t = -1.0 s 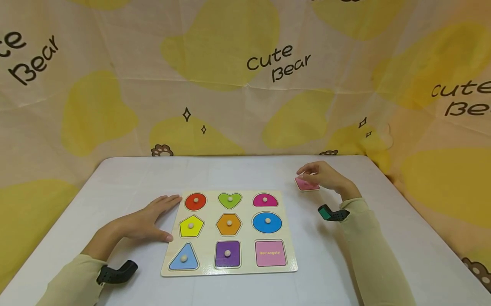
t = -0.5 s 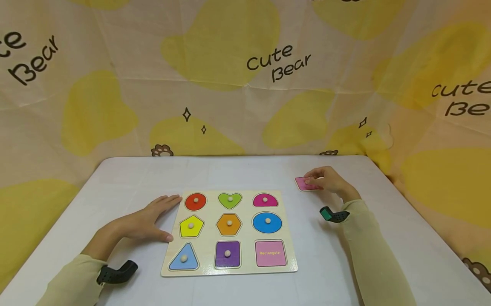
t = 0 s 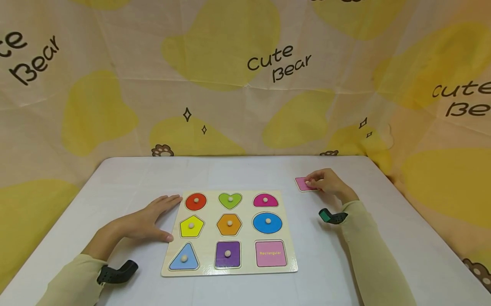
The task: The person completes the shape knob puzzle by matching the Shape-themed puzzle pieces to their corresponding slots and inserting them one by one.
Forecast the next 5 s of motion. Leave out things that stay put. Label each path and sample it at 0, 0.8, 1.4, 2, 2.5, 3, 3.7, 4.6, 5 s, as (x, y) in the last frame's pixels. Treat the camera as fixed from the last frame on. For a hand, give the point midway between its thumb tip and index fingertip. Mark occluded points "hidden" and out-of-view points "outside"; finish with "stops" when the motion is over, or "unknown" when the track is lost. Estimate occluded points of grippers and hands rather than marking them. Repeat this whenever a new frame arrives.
pink rectangular knob puzzle piece: (308, 184) (308, 184) (311, 188) (306, 191) (301, 194) (297, 198) (289, 206) (280, 220) (278, 224)
right hand: (304, 182) (303, 183) (307, 186) (303, 191) (297, 194) (293, 198) (285, 207) (276, 220) (273, 224)

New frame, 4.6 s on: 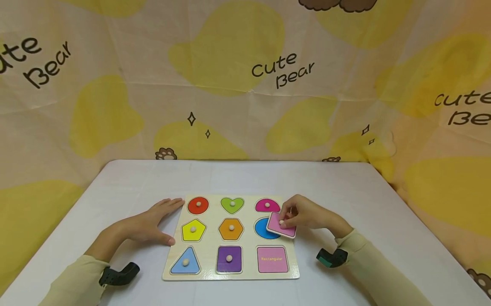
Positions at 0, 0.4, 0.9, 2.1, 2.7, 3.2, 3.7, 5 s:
pink rectangular knob puzzle piece: (282, 225) (279, 229) (276, 233) (272, 250) (273, 257) stops
right hand: (277, 226) (275, 229) (273, 235) (268, 252) (267, 260) (267, 261) (266, 261) (262, 246)

